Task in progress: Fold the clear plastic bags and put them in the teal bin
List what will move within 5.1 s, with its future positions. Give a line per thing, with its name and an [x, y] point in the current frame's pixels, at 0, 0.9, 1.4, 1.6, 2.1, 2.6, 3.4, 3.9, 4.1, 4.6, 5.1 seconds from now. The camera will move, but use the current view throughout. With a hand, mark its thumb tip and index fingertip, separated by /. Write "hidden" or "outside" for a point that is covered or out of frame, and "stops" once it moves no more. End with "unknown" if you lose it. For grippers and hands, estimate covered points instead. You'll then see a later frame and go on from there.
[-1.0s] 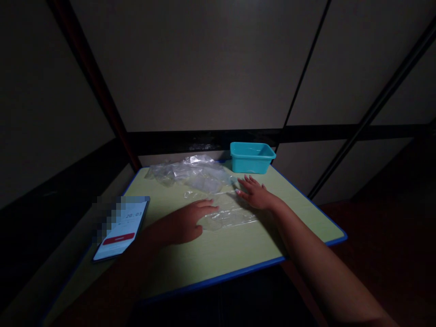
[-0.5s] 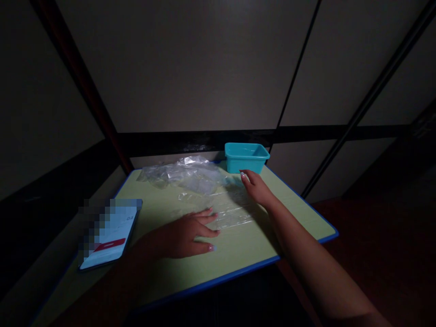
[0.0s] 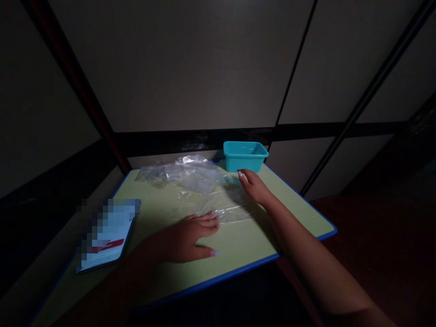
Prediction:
left hand: [214, 257]/[224, 227] [215, 257]/[223, 227] [216, 245]/[225, 220] [214, 239]/[223, 217] [213, 229]/[219, 218] [199, 217]/[210, 209] [202, 201]/[204, 203] [203, 200]/[202, 204] stops
right hand: [238, 174]/[235, 173] [229, 225]/[230, 218] [230, 222]/[230, 220] [228, 225]/[228, 215] [229, 217]/[227, 219] [232, 212]/[229, 216] [236, 201]/[237, 204] [238, 200]/[237, 201] [238, 198]/[237, 200] [238, 198]/[237, 200] [235, 201]/[236, 199]

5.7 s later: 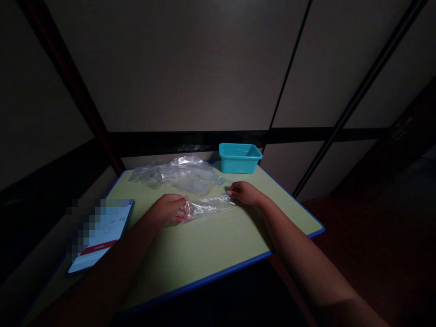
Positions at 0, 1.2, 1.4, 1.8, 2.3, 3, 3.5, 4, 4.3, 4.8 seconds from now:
left hand: [194, 199]/[191, 205] [195, 201]/[190, 209] [200, 207]/[196, 212] [195, 207]/[191, 212] [191, 202]/[189, 210] [194, 203]/[191, 207] [191, 203]/[188, 207] stops

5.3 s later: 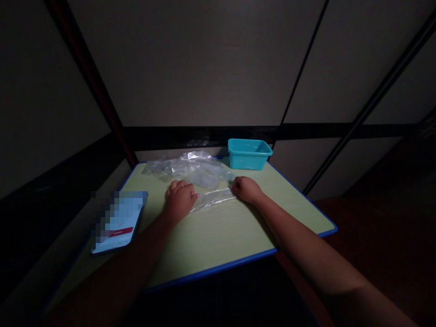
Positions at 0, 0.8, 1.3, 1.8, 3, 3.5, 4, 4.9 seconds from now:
left hand: [197, 195]/[193, 197] [221, 215]/[221, 195] [217, 213]/[220, 198] [219, 216]/[223, 200] [220, 230]/[216, 196] [220, 229]/[216, 196] unknown
right hand: [232, 187]/[236, 188] [232, 187]/[233, 182] [238, 184]/[237, 181] [233, 183]/[232, 181] [223, 206]/[227, 188] [220, 201]/[222, 185] [224, 195]/[226, 179] [229, 194]/[231, 179]

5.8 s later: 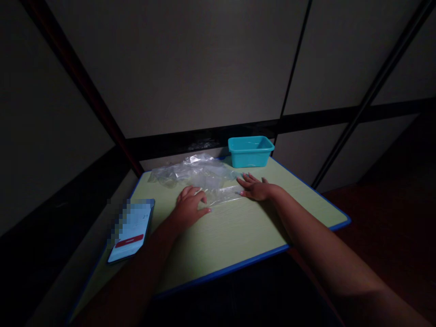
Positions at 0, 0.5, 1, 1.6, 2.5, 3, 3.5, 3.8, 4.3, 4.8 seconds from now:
left hand: [207, 209]/[205, 203] [205, 201]/[205, 203] [206, 199]/[202, 203] [205, 204]/[204, 206] [207, 209]/[201, 204] [208, 206]/[205, 206] [207, 203]/[205, 206] [205, 207]/[203, 207] [199, 209]/[196, 211] [218, 202]/[216, 192]

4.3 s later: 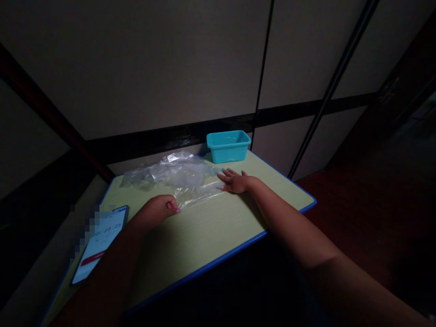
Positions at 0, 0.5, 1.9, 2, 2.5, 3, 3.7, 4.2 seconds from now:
left hand: [179, 210]/[176, 213] [198, 201]/[195, 190] [229, 197]/[215, 185] [227, 197]/[212, 185] [204, 200]/[194, 188] [198, 203]/[185, 189] [201, 203]/[197, 186] [192, 197]/[190, 186]

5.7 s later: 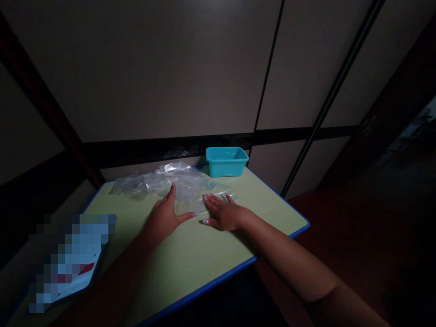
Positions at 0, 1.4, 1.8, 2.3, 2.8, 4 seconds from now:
left hand: [193, 212]/[173, 183] [190, 214]/[178, 192] [190, 214]/[179, 194] [191, 215]/[187, 198] [206, 227]/[207, 207] [202, 222]/[198, 203]

